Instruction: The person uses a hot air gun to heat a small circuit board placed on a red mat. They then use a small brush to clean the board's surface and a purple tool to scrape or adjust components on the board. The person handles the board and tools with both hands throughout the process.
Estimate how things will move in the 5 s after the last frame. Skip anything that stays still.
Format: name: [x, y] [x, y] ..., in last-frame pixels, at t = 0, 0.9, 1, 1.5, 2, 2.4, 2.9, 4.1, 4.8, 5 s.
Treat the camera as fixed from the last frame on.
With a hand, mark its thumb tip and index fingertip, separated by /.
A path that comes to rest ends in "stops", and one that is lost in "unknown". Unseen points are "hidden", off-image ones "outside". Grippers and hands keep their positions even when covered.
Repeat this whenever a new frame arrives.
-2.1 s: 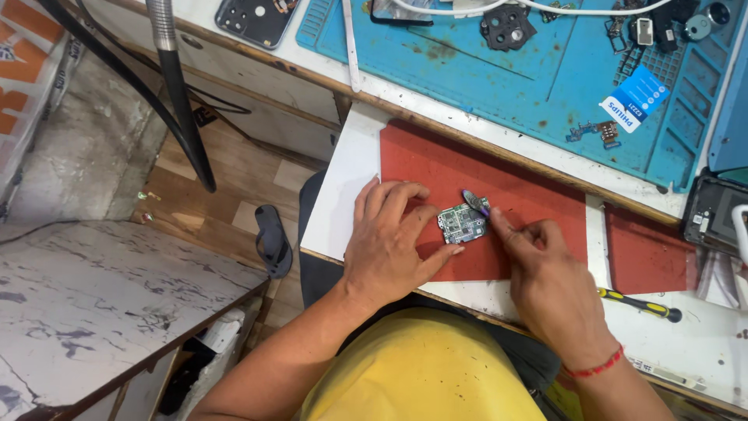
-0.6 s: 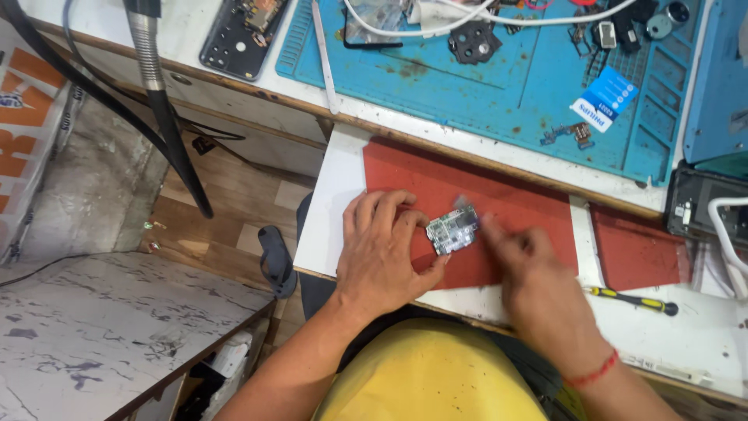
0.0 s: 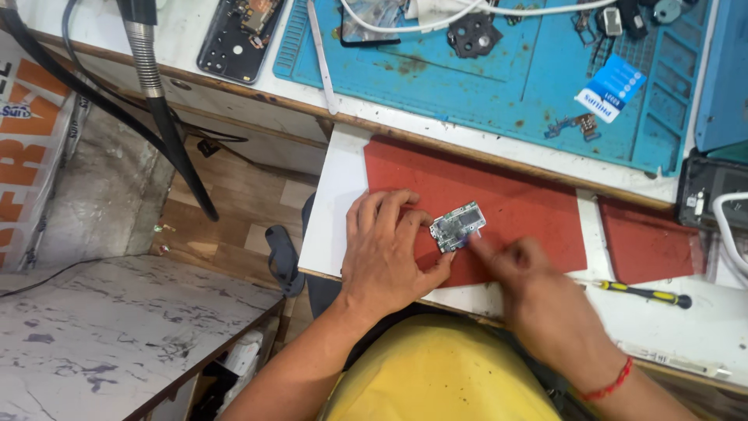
purple toothbrush: [470, 239] [476, 229] [484, 214] [477, 225] [464, 243] [477, 215] [478, 213] [467, 236] [464, 241] [476, 248]
right hand: [517, 277]/[483, 225] [516, 267]/[487, 219] [518, 272]/[486, 223] [509, 271]/[480, 227] [508, 285]/[471, 235] [516, 274]/[479, 228] [517, 271]/[481, 223] [511, 279]/[476, 231] [517, 277]/[483, 230] [528, 298]/[491, 239]

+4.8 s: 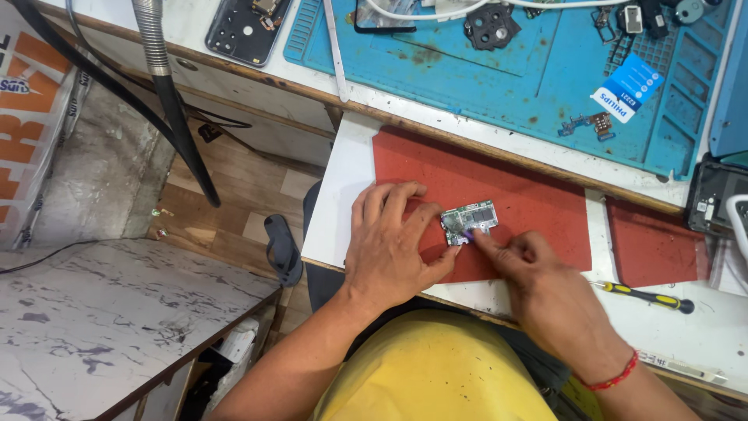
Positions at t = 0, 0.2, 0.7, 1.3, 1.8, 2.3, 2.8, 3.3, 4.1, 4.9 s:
purple toothbrush: [469, 235] [480, 241] [499, 214] [503, 222] [495, 239] [508, 227] [513, 212] [506, 209] [557, 229] [629, 269]
black hot air gun with hose: [147, 9] [147, 9] [147, 9] [147, 9] [147, 9] [147, 9] [147, 9] [147, 9] [147, 9] outside
left hand: [450, 254]/[434, 213] [456, 254]/[441, 215] [455, 253]/[441, 216] [457, 251]/[439, 214] [455, 250]/[439, 213] [455, 250]/[440, 215] [454, 250]/[439, 214] [454, 249]/[439, 212] [419, 223]/[394, 185] [239, 50]/[205, 15]
right hand: [521, 272]/[488, 224] [532, 294]/[496, 234] [518, 279]/[496, 225] [520, 276]/[497, 227] [520, 278]/[495, 225] [524, 274]/[499, 220] [527, 283]/[495, 225] [517, 276]/[494, 220] [561, 235]/[562, 207] [545, 236]/[577, 196]

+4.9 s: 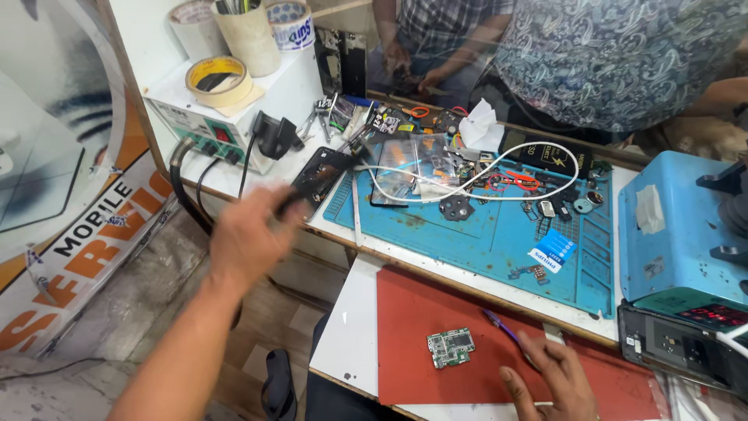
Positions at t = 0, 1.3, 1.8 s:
black hot air gun with hose: [310, 187] [367, 345] [366, 352]
left hand: [303, 214]/[290, 196] [397, 333]/[398, 326] [398, 340]/[399, 329]
right hand: [508, 368]/[527, 333] [470, 369]/[465, 337] [466, 365]/[462, 331]

